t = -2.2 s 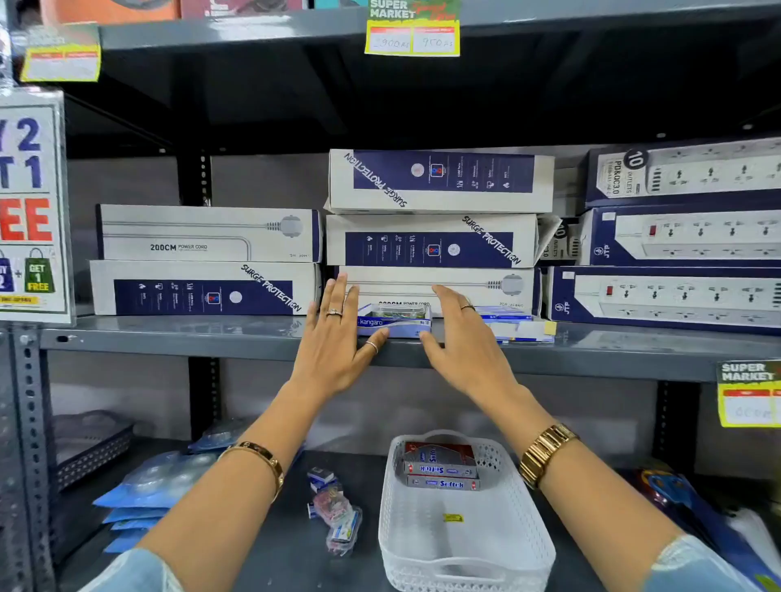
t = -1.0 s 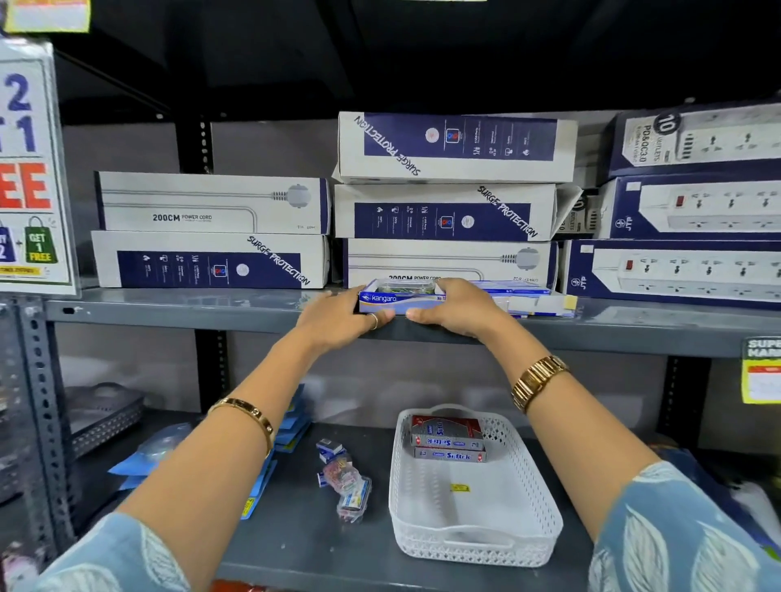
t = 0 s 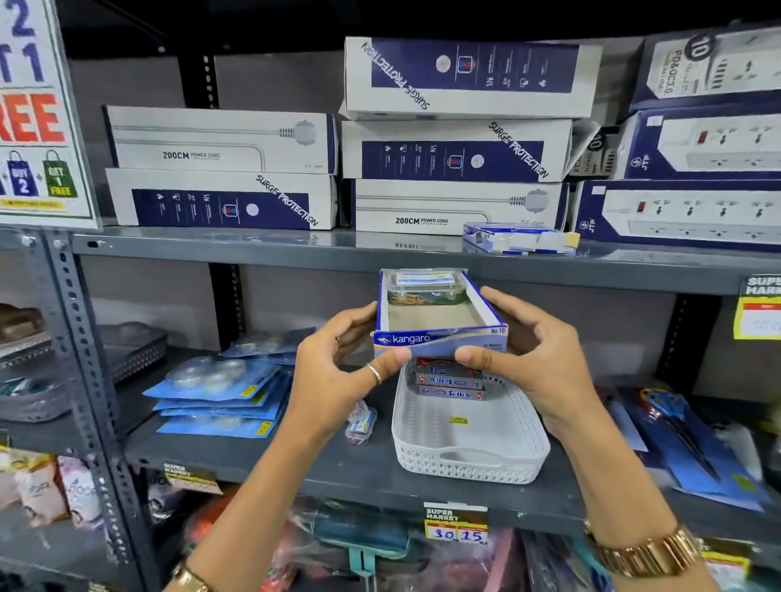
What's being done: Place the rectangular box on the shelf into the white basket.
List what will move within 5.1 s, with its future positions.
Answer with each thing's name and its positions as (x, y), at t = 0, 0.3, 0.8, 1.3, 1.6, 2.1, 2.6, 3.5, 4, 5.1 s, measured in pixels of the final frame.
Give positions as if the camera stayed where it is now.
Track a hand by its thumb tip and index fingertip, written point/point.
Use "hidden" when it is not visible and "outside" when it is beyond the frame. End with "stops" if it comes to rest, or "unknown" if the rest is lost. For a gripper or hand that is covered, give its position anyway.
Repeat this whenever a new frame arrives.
open blue Kangaro cardboard box: (434, 312) (435, 346) (438, 360) (436, 409) (434, 423) (432, 421) (437, 418) stops
left hand: (406, 355)/(387, 306) (418, 381)/(399, 337) (419, 393)/(417, 358) (424, 430)/(416, 399) (416, 442)/(410, 417) (404, 431)/(401, 405) (423, 368)/(416, 338) (500, 245)/(469, 209) (507, 247)/(492, 251) (510, 254)/(502, 234)
right hand: (463, 367)/(478, 298) (453, 389)/(471, 336) (454, 398)/(463, 348) (450, 442)/(448, 409) (451, 459)/(451, 437) (459, 442)/(455, 424) (489, 382)/(494, 348) (545, 238)/(571, 214) (529, 248)/(548, 228) (536, 257)/(548, 233)

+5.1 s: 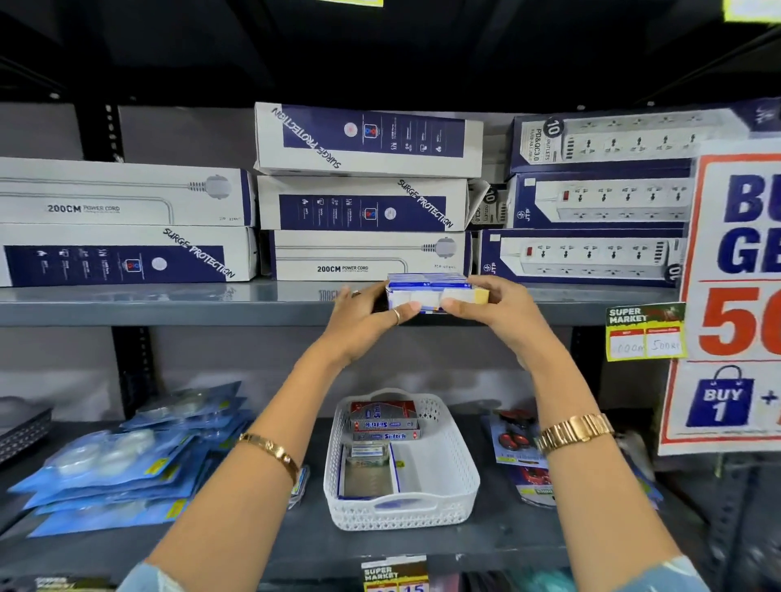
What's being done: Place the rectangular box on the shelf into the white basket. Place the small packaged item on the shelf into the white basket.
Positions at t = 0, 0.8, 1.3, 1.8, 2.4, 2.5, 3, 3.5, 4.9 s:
blue and white box filled with packs: (432, 293) (433, 384) (423, 407) (425, 454) (425, 464) (424, 466) (422, 466) stops
left hand: (417, 303)/(412, 282) (426, 414)/(401, 370) (417, 441)/(402, 394) (415, 489)/(408, 444) (421, 500)/(398, 433) (419, 502)/(397, 434) (410, 488)/(393, 434) (373, 456)/(356, 419) (293, 524)/(256, 489)
right hand: (440, 303)/(451, 280) (459, 402)/(474, 356) (444, 439)/(454, 400) (443, 486)/(446, 450) (442, 490)/(442, 457) (442, 496)/(443, 466) (448, 479)/(437, 454) (412, 460)/(424, 415) (272, 477)/(290, 460)

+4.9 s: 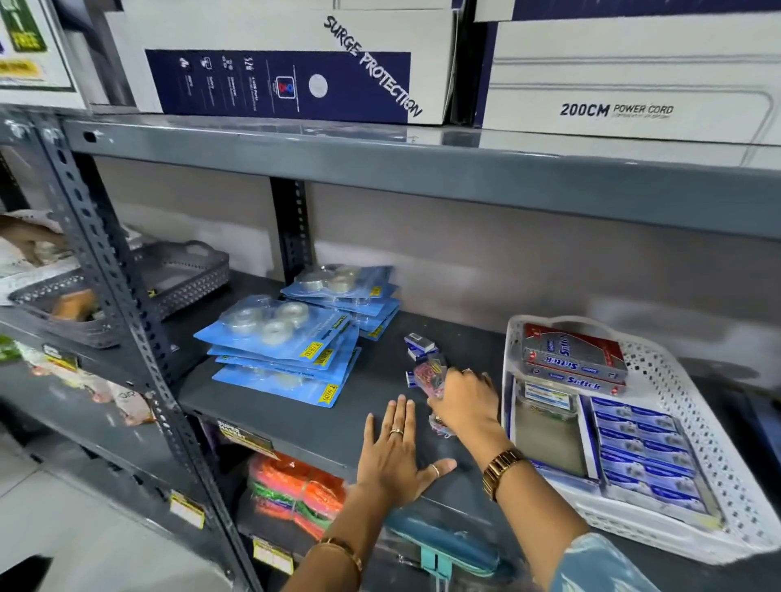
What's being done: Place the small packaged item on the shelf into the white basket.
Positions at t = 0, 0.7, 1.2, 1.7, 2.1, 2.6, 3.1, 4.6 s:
clear plastic case with pink contents: (431, 376) (509, 361) (582, 414) (546, 428) (545, 419) (540, 421) (535, 418) (552, 421)
clear plastic case with blue-white label: (439, 425) (439, 425) (439, 425) (439, 425) (439, 425) (439, 425) (439, 425) (433, 392)
left hand: (451, 459)/(408, 399) (449, 455)/(405, 398) (466, 462)/(422, 414) (464, 461)/(417, 414) (465, 461)/(418, 414) (465, 461)/(418, 414) (466, 460)/(413, 414) (439, 473)/(394, 403)
right hand: (428, 394)/(448, 378) (510, 376)/(488, 359) (575, 397)/(566, 396) (562, 412)/(549, 406) (568, 405)/(559, 403) (547, 448)/(535, 417) (552, 416)/(523, 392) (430, 413)/(440, 375)

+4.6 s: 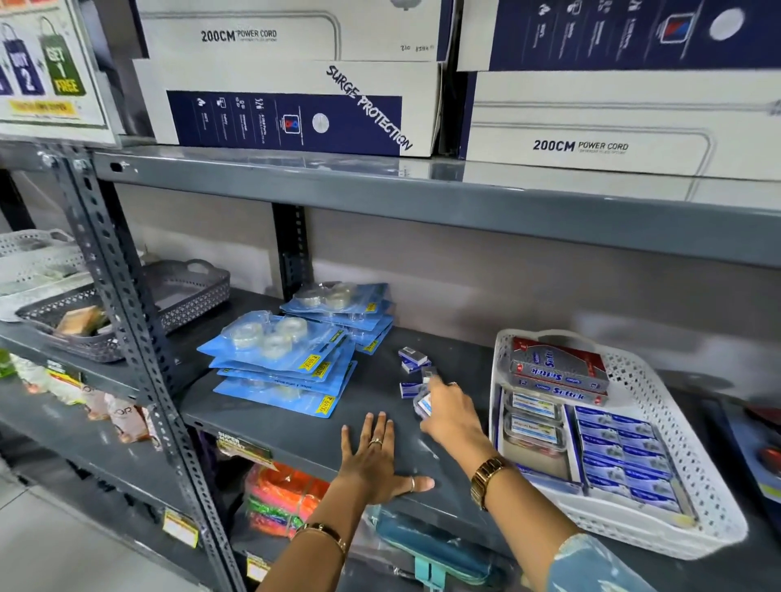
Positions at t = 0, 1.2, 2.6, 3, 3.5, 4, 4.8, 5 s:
clear plastic case with blue-white label: (426, 402) (531, 445) hidden (545, 461) stops
small blue staple box: (430, 372) (430, 372) (430, 372) (430, 372) (425, 373) (443, 395) (574, 428) (610, 458)
left hand: (432, 479)/(389, 413) (467, 483)/(445, 442) (416, 462)/(379, 420) (421, 459)/(381, 407) (422, 461)/(380, 409) (422, 460)/(382, 408) (445, 477)/(410, 442) (464, 484)/(430, 446)
right hand: (423, 422)/(433, 386) (540, 467)/(515, 424) (480, 393)/(462, 371) (435, 388)/(421, 368) (426, 380)/(424, 376) (441, 405)/(435, 387) (585, 446)/(591, 429) (629, 467)/(626, 460)

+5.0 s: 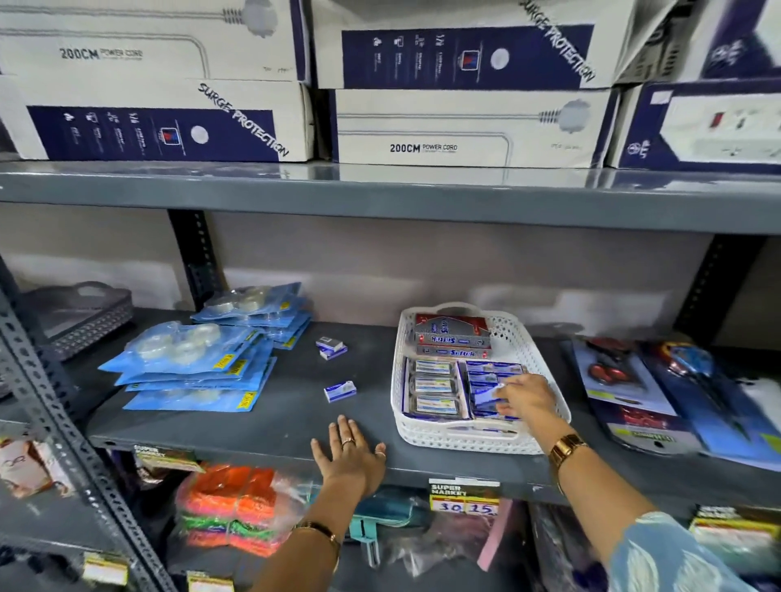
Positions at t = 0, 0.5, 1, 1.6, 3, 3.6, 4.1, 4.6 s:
small blue staple box: (340, 391) (340, 391) (340, 391) (340, 391) (336, 389) (438, 366) (514, 397) (512, 393)
left hand: (377, 440)/(347, 417) (378, 441)/(348, 417) (379, 441)/(350, 417) (360, 443)/(320, 415) (325, 435)/(290, 405) (377, 443)/(353, 412) (401, 446)/(376, 413) (402, 446)/(376, 412)
right hand: (499, 396)/(499, 393) (494, 402)/(504, 398) (500, 397)/(505, 394) (456, 364)/(436, 331) (351, 392)/(339, 378) (462, 379)/(440, 355) (520, 402)/(521, 396) (525, 395)/(510, 391)

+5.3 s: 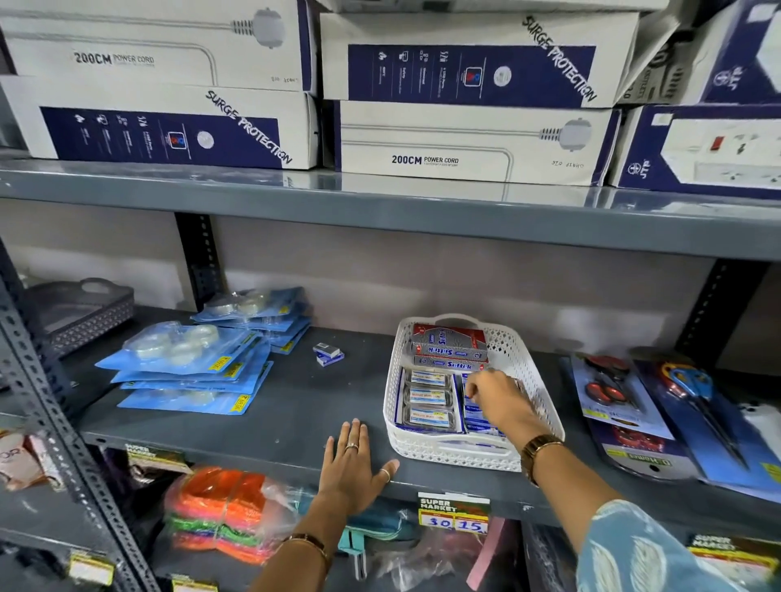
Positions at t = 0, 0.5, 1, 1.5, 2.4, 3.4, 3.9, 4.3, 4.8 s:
small blue staple box: (326, 350) (326, 350) (326, 350) (321, 356) (386, 350) (487, 426) hidden hidden hidden
left hand: (393, 457)/(360, 420) (338, 434)/(308, 399) (331, 426)/(302, 389) (332, 426)/(303, 388) (333, 424)/(303, 392) (363, 443)/(344, 417) (363, 443)/(326, 413) (334, 423)/(303, 398) (331, 419)/(299, 391)
right hand: (488, 397)/(470, 402) (399, 366)/(385, 370) (336, 349)/(332, 341) (321, 361)/(323, 348) (389, 343)/(385, 345) (485, 423)/(495, 419) (468, 403)/(476, 388) (398, 369)/(404, 363) (327, 358)/(335, 342)

